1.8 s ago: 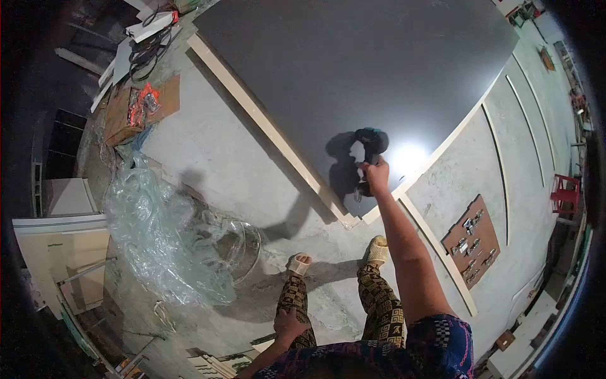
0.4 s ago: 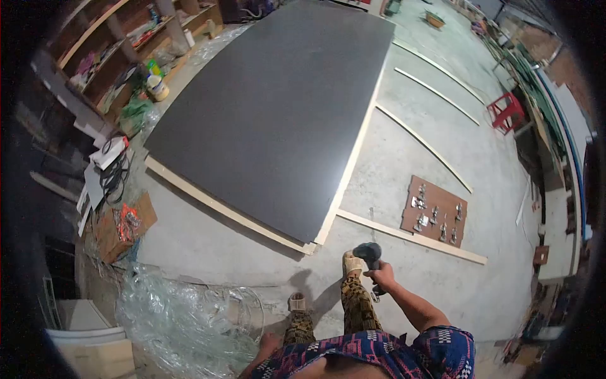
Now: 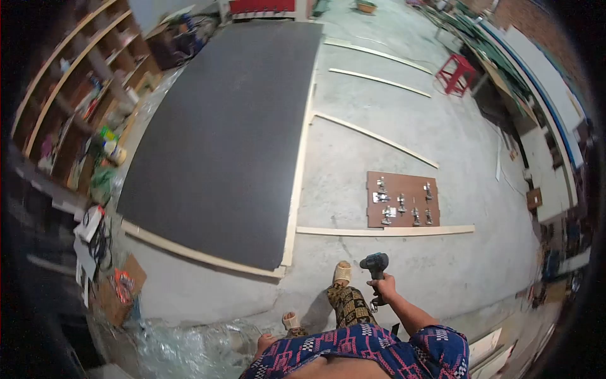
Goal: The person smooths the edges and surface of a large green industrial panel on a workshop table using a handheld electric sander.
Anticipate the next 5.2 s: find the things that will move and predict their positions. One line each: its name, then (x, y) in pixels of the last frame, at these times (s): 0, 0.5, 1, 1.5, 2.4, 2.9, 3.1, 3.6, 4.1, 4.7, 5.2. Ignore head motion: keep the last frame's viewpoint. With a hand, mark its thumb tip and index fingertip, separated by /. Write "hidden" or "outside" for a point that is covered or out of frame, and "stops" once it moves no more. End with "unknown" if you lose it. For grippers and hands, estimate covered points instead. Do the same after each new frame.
black and teal cordless drill: (377, 270) (417, 245) (439, 219) (431, 165) (424, 97) (427, 78) (427, 83) (420, 58) (416, 52) (402, 25) (387, 16)
left hand: (278, 334)/(270, 332) (297, 293)/(289, 288) (291, 269)/(291, 267) (307, 171)/(300, 171) (323, 99)/(316, 100) (333, 84)/(327, 87) (337, 76)/(332, 79) (342, 47)/(337, 50) (349, 36)/(344, 37) (348, 43)/(351, 47) (338, 17)/(334, 19)
right hand: (369, 283)/(375, 280) (410, 260)/(415, 258) (435, 233)/(438, 232) (428, 176)/(431, 180) (421, 103)/(424, 104) (425, 81)/(427, 84) (424, 85)/(426, 88) (417, 59)/(419, 63) (412, 53)/(414, 56) (401, 27)/(403, 27) (386, 16)/(389, 18)

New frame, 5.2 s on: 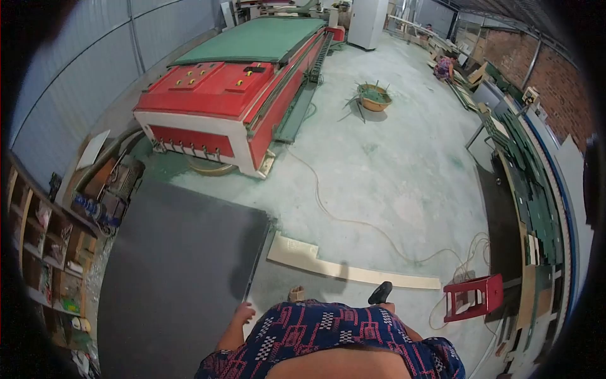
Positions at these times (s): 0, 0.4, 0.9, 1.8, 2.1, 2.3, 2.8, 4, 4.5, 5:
black and teal cordless drill: (381, 295) (381, 261) (384, 197) (335, 121) (294, 92) (277, 79) (263, 74) (247, 76) stops
left hand: (254, 314)/(250, 305) (244, 276)/(241, 269) (269, 244)/(266, 242) (283, 137)/(280, 138) (273, 106)/(274, 110) (270, 85)/(274, 91) (267, 71)/(270, 77) (251, 75)/(256, 78) stops
right hand: (374, 306)/(378, 308) (373, 272)/(378, 273) (377, 206)/(380, 207) (333, 126)/(336, 128) (292, 96)/(294, 98) (275, 82)/(277, 84) (267, 78)/(266, 79) (250, 80)/(252, 81) stops

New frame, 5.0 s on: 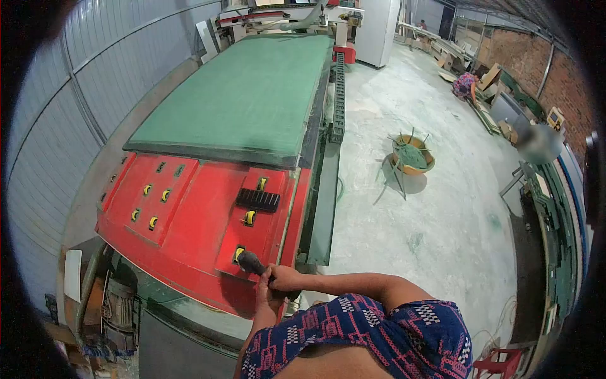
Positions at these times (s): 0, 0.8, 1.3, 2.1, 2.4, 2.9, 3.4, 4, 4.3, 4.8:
black and teal cordless drill: (256, 266) (257, 267) (257, 266) (255, 264) (257, 260) (256, 257) stops
left hand: (266, 269)/(276, 267) (266, 270)/(276, 266) (266, 269)/(276, 265) (279, 278)/(276, 284) (356, 280)/(362, 256) (327, 280)/(331, 261) (316, 279)/(324, 271) (316, 277)/(321, 268) (302, 272)/(308, 263) (315, 275)/(323, 266)
right hand: (267, 281)/(268, 273) (271, 283)/(270, 273) (271, 282)/(271, 272) (266, 283)/(270, 269) (263, 278)/(270, 267) (262, 274)/(268, 262) (263, 273)/(267, 260) (262, 271)/(266, 261) (264, 265)/(261, 268) (263, 267)/(266, 265)

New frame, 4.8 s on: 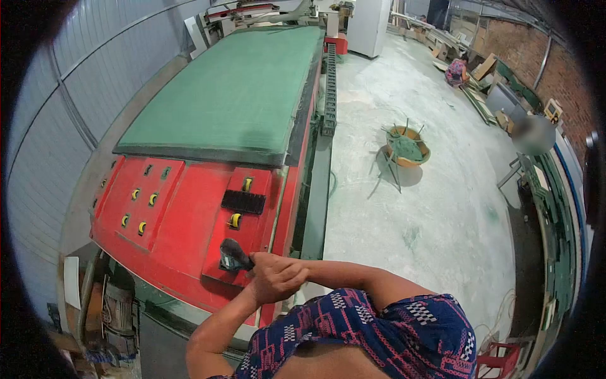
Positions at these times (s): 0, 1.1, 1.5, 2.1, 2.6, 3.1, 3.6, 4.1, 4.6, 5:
black and teal cordless drill: (241, 259) (241, 258) (244, 257) (226, 267) (193, 262) stops
left hand: (298, 282)/(305, 274) (304, 282)/(309, 271) (258, 288)/(254, 289) (234, 277)/(247, 274) (194, 268)/(202, 266) (189, 268)/(199, 266) stops
right hand: (249, 272)/(253, 268) (248, 275)/(247, 266) (250, 274)/(251, 265) (234, 283)/(236, 272) (201, 276)/(204, 266) (195, 277)/(203, 262) (197, 277)/(204, 265) stops

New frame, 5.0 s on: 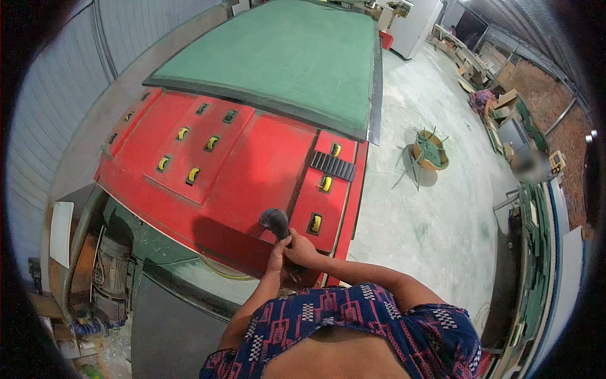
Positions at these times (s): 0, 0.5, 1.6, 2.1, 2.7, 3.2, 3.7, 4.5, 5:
black and teal cordless drill: (278, 227) (279, 229) (279, 228) (278, 226) (229, 202) (231, 204) (236, 213) (391, 255) (446, 253)
left hand: (286, 237)/(292, 235) (287, 238)/(294, 236) (285, 238)/(292, 236) (286, 236)/(291, 233) (236, 208)/(245, 207) (236, 210)/(245, 209) (245, 222)/(255, 217) (401, 268)/(399, 261) (456, 266)/(452, 264)
right hand: (282, 247)/(289, 234) (282, 246)/(289, 235) (283, 247)/(289, 233) (282, 245)/(283, 232) (236, 216)/(240, 205) (237, 217)/(242, 208) (246, 230)/(249, 219) (396, 275)/(395, 257) (439, 269)/(441, 260)

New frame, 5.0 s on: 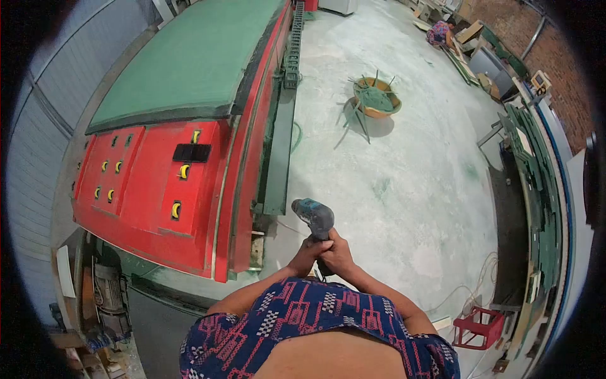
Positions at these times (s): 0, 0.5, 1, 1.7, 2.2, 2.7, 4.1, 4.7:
black and teal cordless drill: (318, 224) (328, 190) (313, 103) (253, 69) (245, 72) (237, 80) (248, 43) (254, 40)
left hand: (329, 243)/(332, 239) (337, 207)/(341, 206) (324, 112)/(328, 115) (265, 70)/(269, 69) (256, 69)/(258, 69) (249, 74)/(252, 74) (259, 40)/(262, 40) (264, 36)/(267, 36)
right hand: (316, 247)/(321, 233) (330, 212)/(332, 198) (319, 123)/(318, 112) (265, 74)/(263, 73) (257, 77)/(255, 75) (253, 83)/(246, 82) (260, 46)/(255, 46) (266, 42)/(262, 42)

